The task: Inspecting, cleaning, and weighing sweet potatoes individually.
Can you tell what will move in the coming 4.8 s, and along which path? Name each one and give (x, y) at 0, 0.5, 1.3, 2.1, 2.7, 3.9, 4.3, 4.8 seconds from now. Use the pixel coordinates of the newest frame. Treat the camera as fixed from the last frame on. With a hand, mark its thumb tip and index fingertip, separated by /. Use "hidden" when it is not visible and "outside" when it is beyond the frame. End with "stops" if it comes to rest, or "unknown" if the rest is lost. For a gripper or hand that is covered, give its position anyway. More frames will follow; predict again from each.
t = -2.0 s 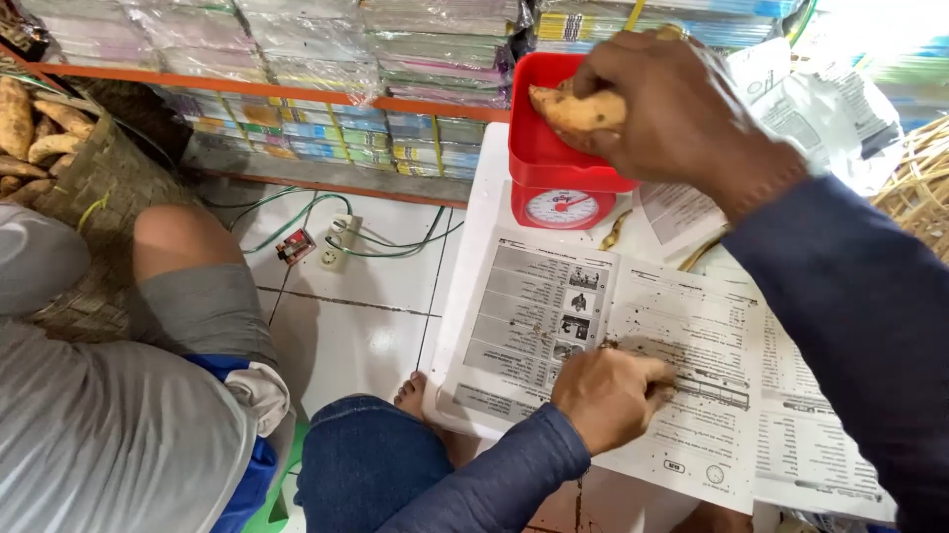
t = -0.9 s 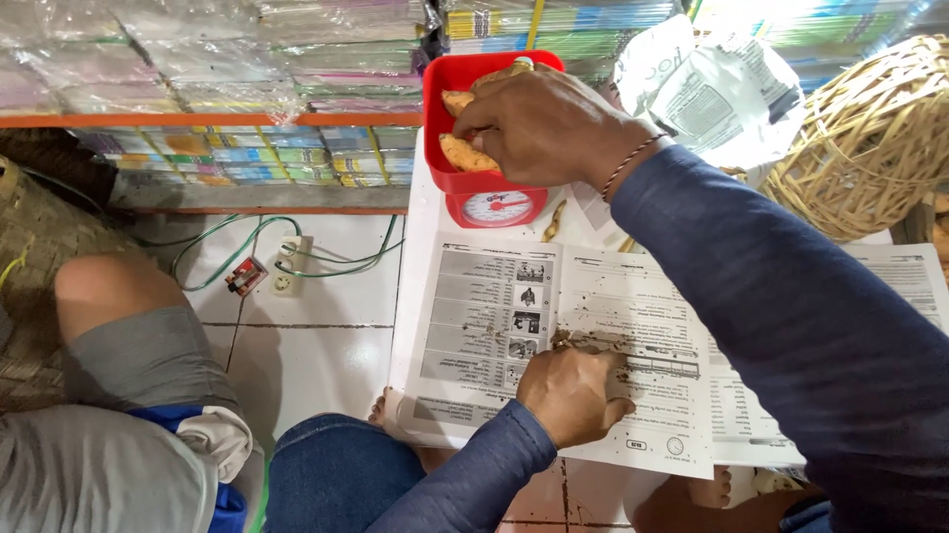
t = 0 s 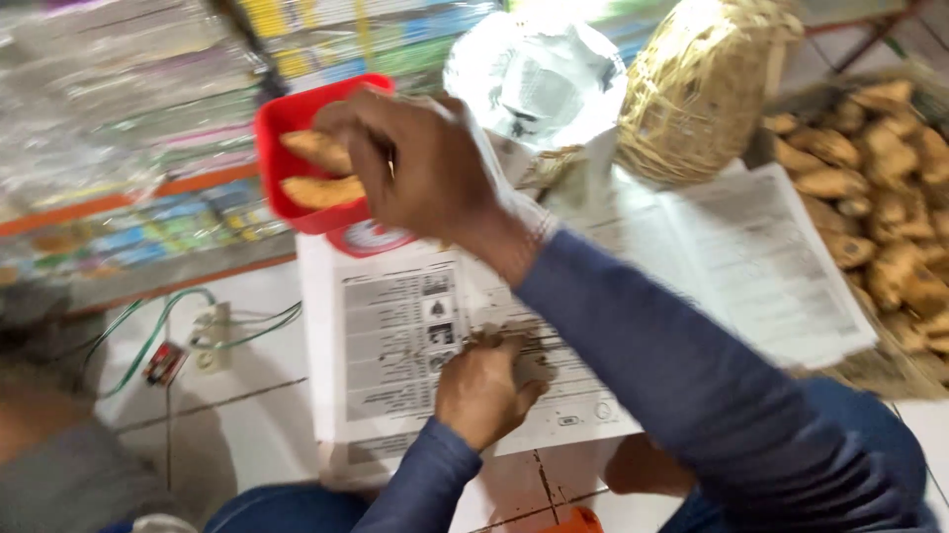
plump tapered sweet potato: hidden hidden (922, 269) (930, 253) (920, 288) (521, 275) (519, 279) (536, 310)
left hand: (544, 383)/(530, 335) (542, 416)/(528, 358) (496, 394)/(460, 343) (768, 386)/(767, 373) (859, 342)/(812, 274) (539, 307)/(534, 268) (519, 299)/(531, 274) (524, 312)/(542, 288)
right hand: (334, 145)/(314, 112) (756, 277)/(753, 264) (915, 282)/outside (877, 289)/outside (901, 305)/(947, 224) (561, 262)/(560, 259) (543, 295)/(525, 227) (533, 301)/(520, 262)

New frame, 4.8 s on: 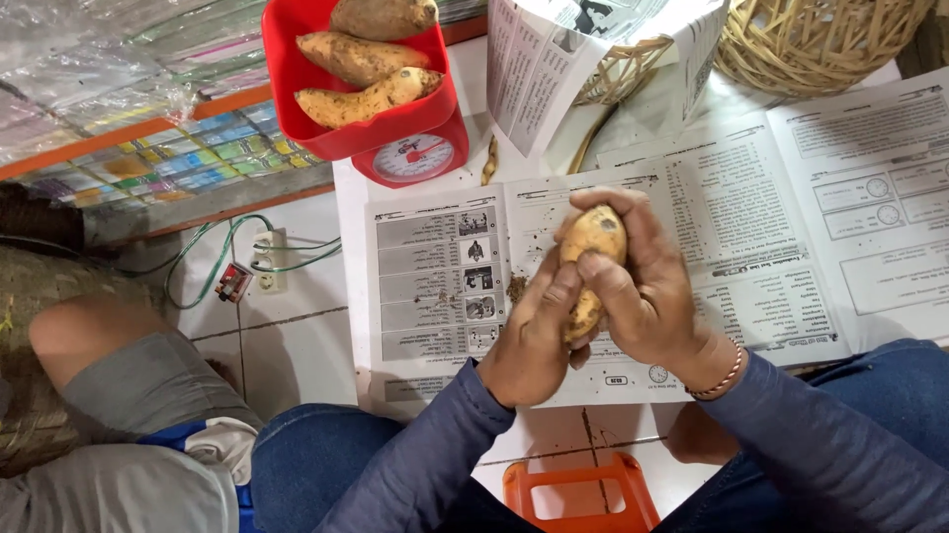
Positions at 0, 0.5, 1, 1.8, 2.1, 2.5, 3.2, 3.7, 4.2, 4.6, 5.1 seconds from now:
plump tapered sweet potato: (590, 264) (594, 262) (592, 284) (592, 280) stops
left hand: (575, 267)/(601, 235) (607, 298)/(613, 261) (606, 304)/(585, 258) (592, 288)/(607, 238) (583, 284)/(603, 240) (587, 290)/(607, 248) (600, 302)/(606, 244) (605, 296)/(607, 264) (610, 299)/(600, 255) (610, 299)/(599, 255) (610, 302)/(591, 265)
right hand: (587, 254)/(573, 204) (582, 237)/(576, 226) (606, 220)/(574, 245) (636, 217)/(573, 240) (608, 284)/(566, 235) (613, 286)/(558, 231) (629, 272)/(569, 225) (614, 281)/(574, 214) (619, 286)/(573, 222) (621, 298)/(572, 226) (619, 301)/(572, 230)

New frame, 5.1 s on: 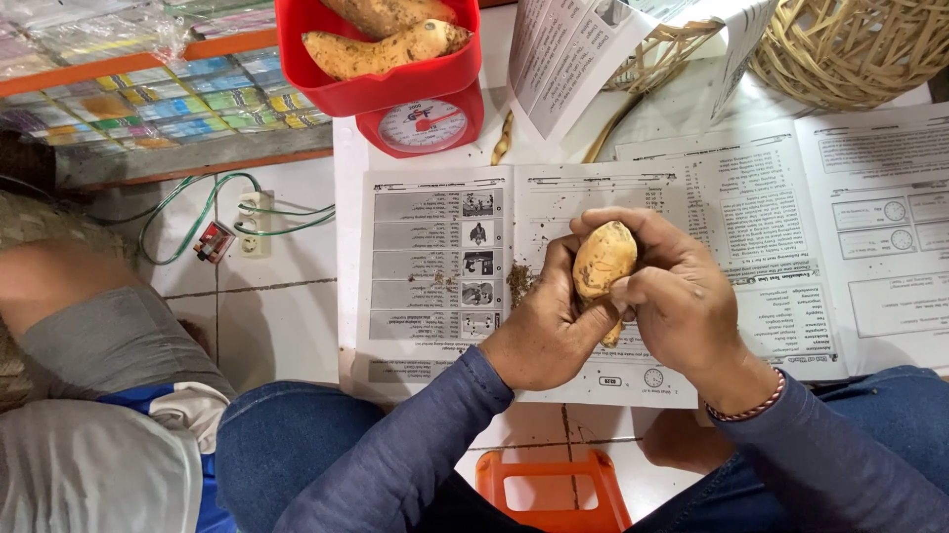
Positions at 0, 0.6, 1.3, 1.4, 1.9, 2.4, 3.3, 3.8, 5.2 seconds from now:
left hand: (619, 300)/(602, 260) (625, 303)/(612, 259) (620, 300)/(608, 251) (620, 301)/(605, 253) (623, 310)/(614, 242) (623, 304)/(608, 244) stops
right hand: (631, 300)/(589, 221) (640, 246)/(597, 226) (631, 302)/(584, 226) (640, 240)/(590, 227) (638, 259)/(604, 202) (605, 265)/(583, 220) (615, 276)/(587, 230) (624, 300)/(586, 226) (619, 302)/(581, 224)

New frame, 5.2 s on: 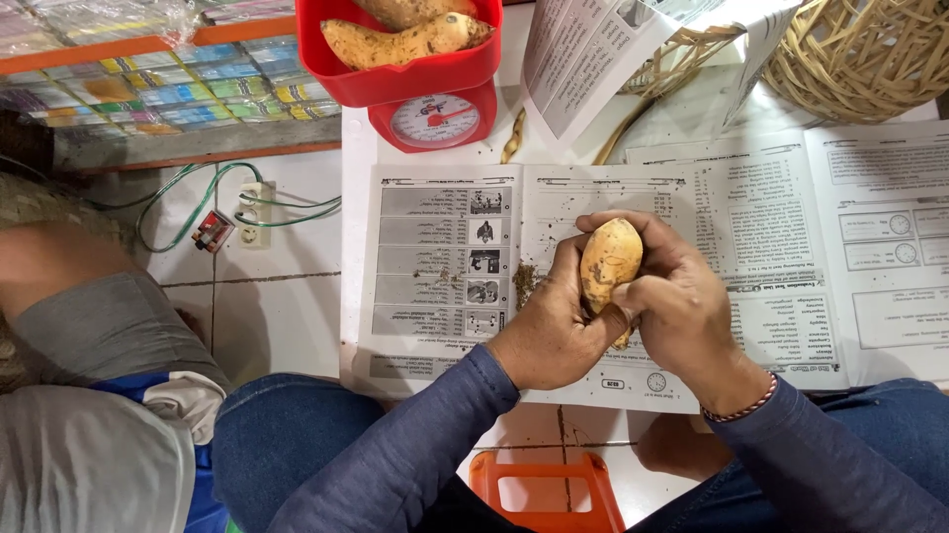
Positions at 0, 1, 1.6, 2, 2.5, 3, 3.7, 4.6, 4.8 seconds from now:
left hand: (635, 304)/(614, 246) (638, 307)/(615, 247) (625, 285)/(621, 242) (619, 309)/(617, 239) (625, 304)/(618, 241) (625, 306)/(615, 239) (615, 304)/(608, 246) (594, 254)/(620, 243) (625, 302)/(618, 239)
right hand: (629, 304)/(592, 225) (630, 308)/(593, 226) (654, 250)/(609, 207) (620, 306)/(591, 217) (624, 306)/(592, 220) (625, 310)/(591, 219) (631, 298)/(590, 203) (667, 232)/(632, 209) (639, 262)/(620, 194)

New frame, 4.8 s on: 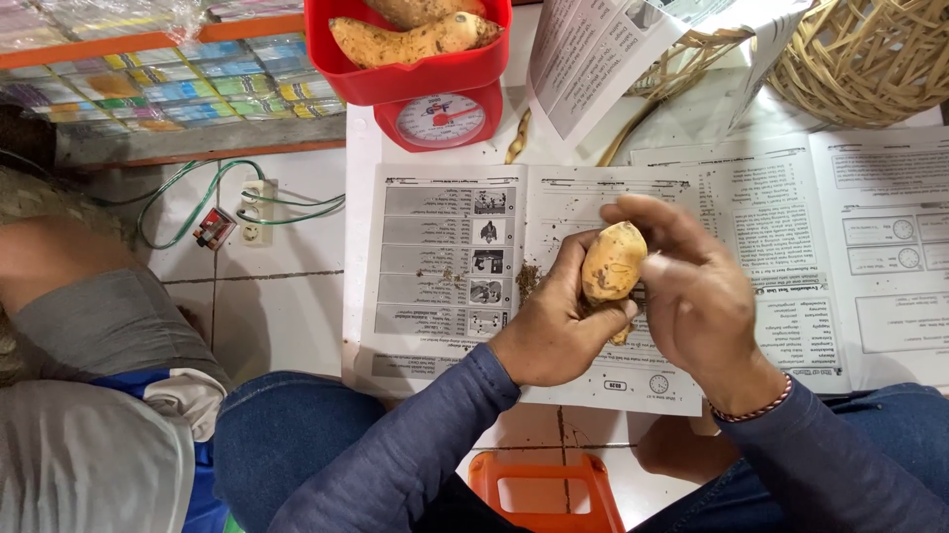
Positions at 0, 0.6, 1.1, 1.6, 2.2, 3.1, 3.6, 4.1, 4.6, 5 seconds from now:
left hand: (628, 303)/(622, 240) (622, 307)/(620, 253) (638, 301)/(633, 253) (628, 304)/(622, 254) (633, 303)/(625, 256) (622, 308)/(619, 261) (619, 307)/(617, 250) (623, 311)/(612, 253) (631, 300)/(606, 251) (633, 302)/(607, 259)
right hand: (643, 263)/(624, 194) (601, 274)/(604, 215) (656, 249)/(608, 200) (643, 292)/(600, 231) (651, 274)/(630, 281) (650, 255)/(628, 285) (660, 276)/(603, 240) (649, 256)/(601, 250) (635, 290)/(600, 221) (633, 291)/(597, 223)

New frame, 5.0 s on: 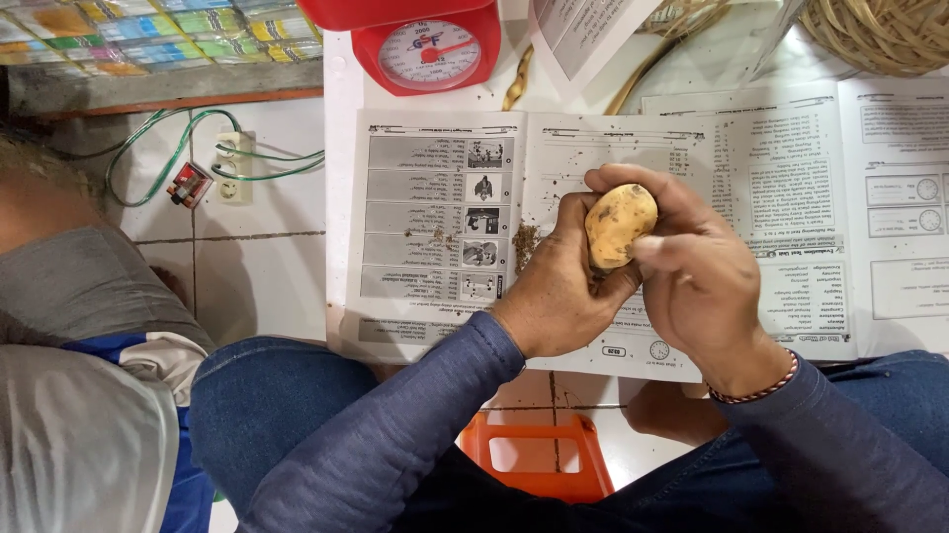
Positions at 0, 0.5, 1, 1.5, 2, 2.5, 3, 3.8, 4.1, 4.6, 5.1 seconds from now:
left hand: (639, 265)/(613, 219) (642, 260)/(622, 200) (630, 276)/(625, 226) (641, 267)/(608, 224) (646, 273)/(610, 224) (644, 279)/(636, 208) (642, 258)/(617, 189) (642, 268)/(621, 201) (640, 274)/(643, 201) (632, 269)/(615, 211) (661, 281)/(643, 229)
right hand: (644, 253)/(606, 177) (677, 199)/(680, 202) (652, 267)/(607, 188) (640, 265)/(605, 178) (676, 202)/(607, 185) (670, 175)/(603, 193) (650, 238)/(610, 166) (659, 246)/(609, 184) (674, 212)/(612, 200) (644, 251)/(607, 193) (680, 210)/(635, 169)

